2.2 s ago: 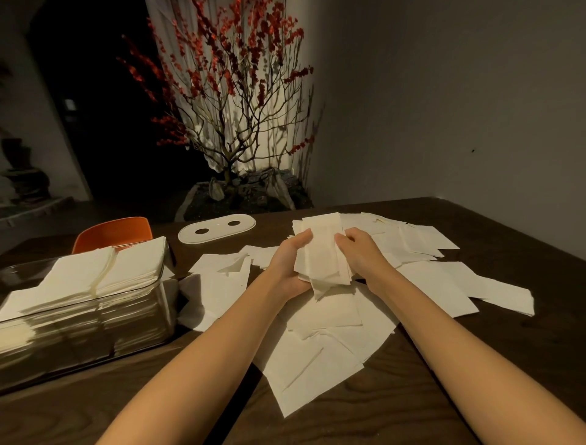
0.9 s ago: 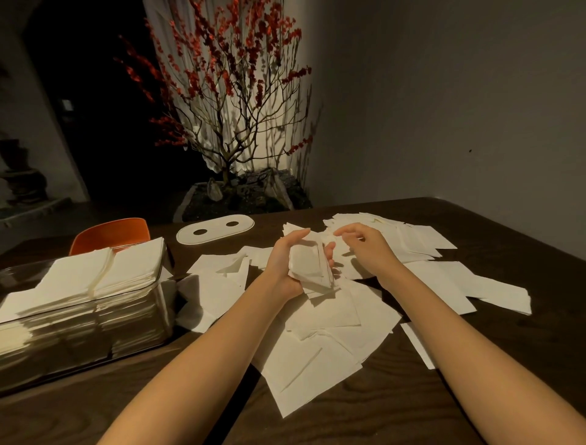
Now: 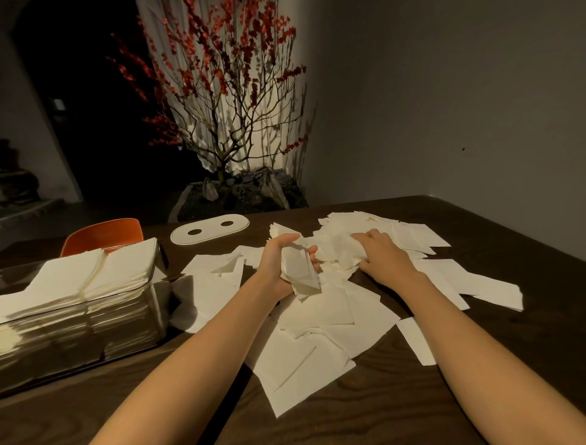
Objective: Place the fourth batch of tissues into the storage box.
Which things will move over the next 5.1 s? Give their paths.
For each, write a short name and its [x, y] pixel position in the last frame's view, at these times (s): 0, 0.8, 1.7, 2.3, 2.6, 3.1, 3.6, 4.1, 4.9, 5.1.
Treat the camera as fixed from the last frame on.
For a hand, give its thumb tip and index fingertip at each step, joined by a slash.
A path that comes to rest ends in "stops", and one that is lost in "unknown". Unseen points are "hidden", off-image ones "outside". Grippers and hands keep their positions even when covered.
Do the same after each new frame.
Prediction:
stack of white tissues: [298, 263] [298, 263] [298, 221] [326, 235] [307, 245] [305, 255] [316, 262] [314, 262] [261, 260] [228, 277]
small bunch of white tissues: [341, 250] [342, 236] [337, 233] [349, 226] [350, 228] [350, 231] [342, 217] [329, 228] hidden hidden
left hand: [304, 237]/[314, 246] [297, 236]/[306, 242] [307, 224]/[293, 216] [346, 245]/[317, 210] [320, 226]/[318, 229] [299, 226]/[312, 229] [317, 219]/[325, 230] [306, 217]/[329, 233] [264, 237]/[272, 231] [235, 257]/[243, 247]
right hand: [356, 256]/[351, 230] [339, 228]/[346, 223] [334, 233]/[341, 235] [345, 215]/[338, 220] [338, 230]/[338, 230] [328, 237]/[334, 237] [322, 225]/[333, 225] [331, 218]/[330, 218] [275, 238]/[268, 246] [237, 287]/[241, 286]

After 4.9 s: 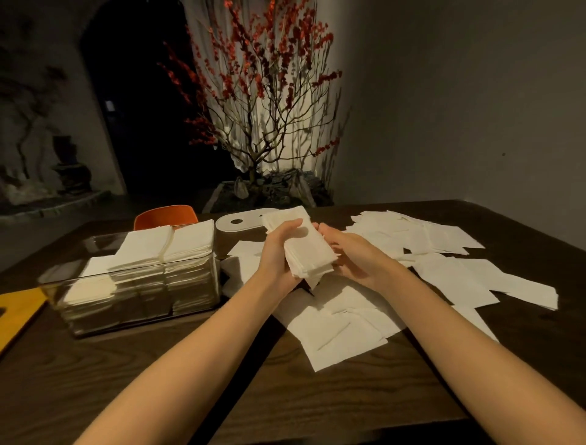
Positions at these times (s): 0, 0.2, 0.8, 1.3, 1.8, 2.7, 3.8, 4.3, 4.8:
stack of white tissues: [303, 244] [277, 254] [294, 267] [299, 275] [301, 278] [301, 274] [302, 274] [306, 279] [302, 265]
left hand: [307, 223]/[313, 220] [282, 239]/[288, 231] [290, 265]/[287, 262] [295, 283]/[264, 253] [300, 286]/[269, 247] [294, 288]/[268, 239] [287, 289]/[265, 253] [302, 298]/[280, 255] [300, 252]/[294, 258]
right hand: [317, 226]/[310, 232] [283, 264]/[285, 265] [306, 273]/[304, 267] [312, 252]/[310, 247] [316, 243]/[304, 250] [317, 243]/[314, 239] [305, 292]/[302, 263] [303, 297]/[298, 268] [308, 241]/[306, 248]

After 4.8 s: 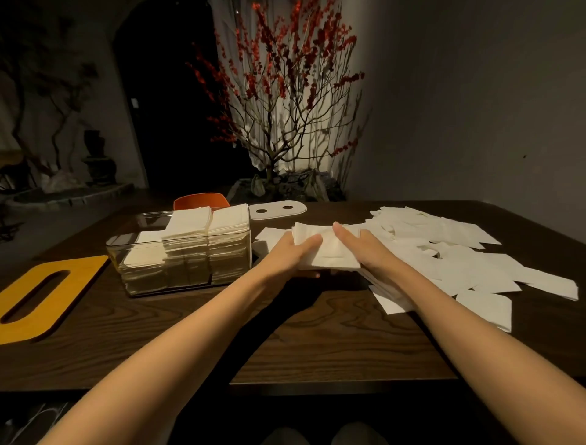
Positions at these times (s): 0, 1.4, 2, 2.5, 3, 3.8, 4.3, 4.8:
stack of white tissues: [326, 248] [164, 226] [162, 237] [159, 237] [139, 236] stops
left hand: [328, 230]/[320, 238] [152, 201]/[144, 208] [157, 216]/[162, 206] [162, 219]/[165, 215] [223, 199]/[224, 195] [337, 222]/[340, 218] [361, 243]/[364, 243] [335, 241]/[344, 238]
right hand: [335, 222]/[332, 230] [185, 216]/[187, 231] [187, 215]/[187, 231] [183, 215]/[188, 228] [238, 203]/[244, 213] [357, 215]/[355, 222] [379, 240]/[383, 240] [355, 251]/[366, 231]

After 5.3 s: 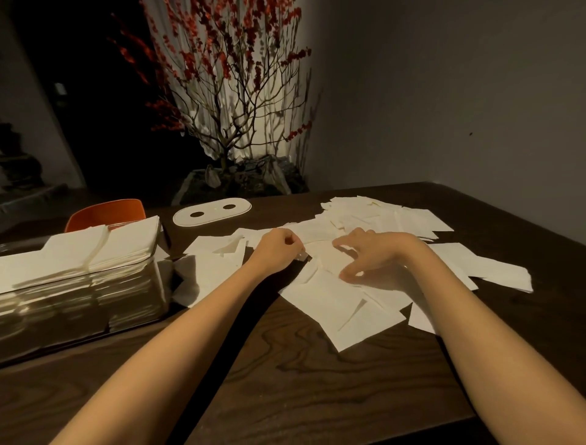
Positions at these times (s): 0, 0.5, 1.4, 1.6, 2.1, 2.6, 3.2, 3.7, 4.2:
large bunch of white tissues: [328, 252] [325, 248] [324, 232] [327, 234] [324, 241] [319, 244] [318, 241] [317, 246] [315, 258]
left hand: [298, 240]/[301, 246] [299, 242]/[300, 251] [275, 217]/[277, 221] [285, 210]/[277, 193] [311, 220]/[297, 207] [289, 214]/[303, 214] [288, 212]/[300, 210] [288, 232]/[291, 235] [299, 239]/[310, 252]
right hand: [338, 274]/[330, 241] [333, 266]/[333, 245] [328, 218]/[332, 218] [327, 221]/[330, 221] [310, 236]/[315, 237] [315, 237]/[319, 236] [316, 227]/[323, 218] [321, 230]/[327, 213] [313, 244]/[315, 220]

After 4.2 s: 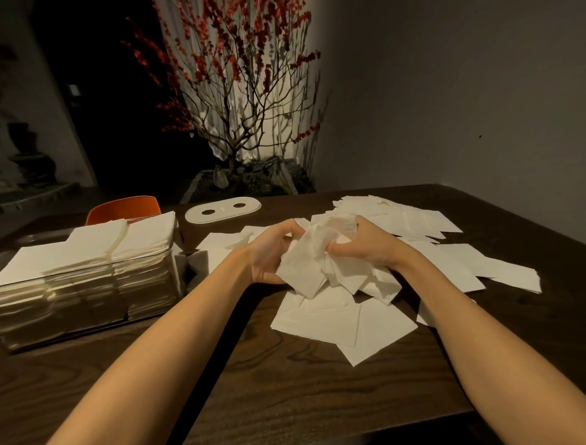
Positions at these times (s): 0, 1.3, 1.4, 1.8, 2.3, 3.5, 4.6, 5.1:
large bunch of white tissues: [324, 254] [331, 237] [331, 238] [325, 247] [325, 246] [332, 246] [329, 248] [326, 255]
left hand: [309, 235]/[319, 248] [300, 224]/[296, 220] [301, 226]/[297, 224] [302, 226]/[301, 223] [305, 211]/[315, 215] [289, 215]/[309, 222] [297, 216]/[319, 229] [307, 222]/[325, 226]
right hand: [322, 241]/[324, 218] [351, 208]/[355, 209] [348, 208]/[352, 211] [326, 225]/[330, 223] [329, 221]/[335, 219] [347, 221]/[342, 229] [330, 221]/[325, 222] [322, 227]/[326, 226]

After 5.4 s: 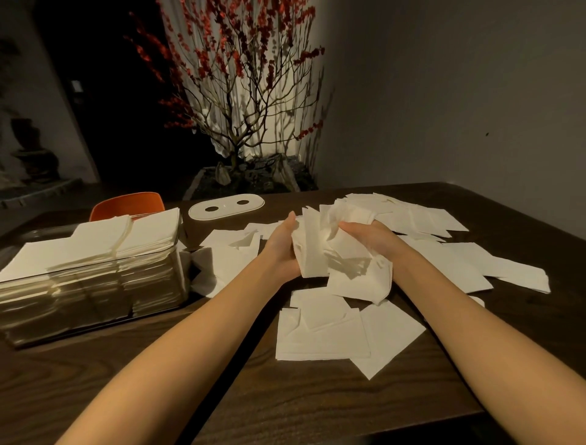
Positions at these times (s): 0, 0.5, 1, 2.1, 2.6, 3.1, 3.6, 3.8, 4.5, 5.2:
left hand: [301, 215]/[319, 224] [312, 210]/[326, 222] [321, 226]/[327, 227] [317, 224]/[316, 227] [322, 229]/[336, 228] [345, 219]/[336, 231] [311, 218]/[312, 224] [315, 220]/[318, 227] [308, 211]/[320, 222] [343, 226]/[340, 227]
right hand: [336, 221]/[342, 221] [341, 220]/[347, 221] [338, 220]/[344, 224] [336, 216]/[344, 205] [321, 221]/[326, 225] [318, 234]/[311, 237] [322, 228]/[319, 235] [335, 219]/[332, 232] [327, 222]/[334, 236] [342, 209]/[343, 221]

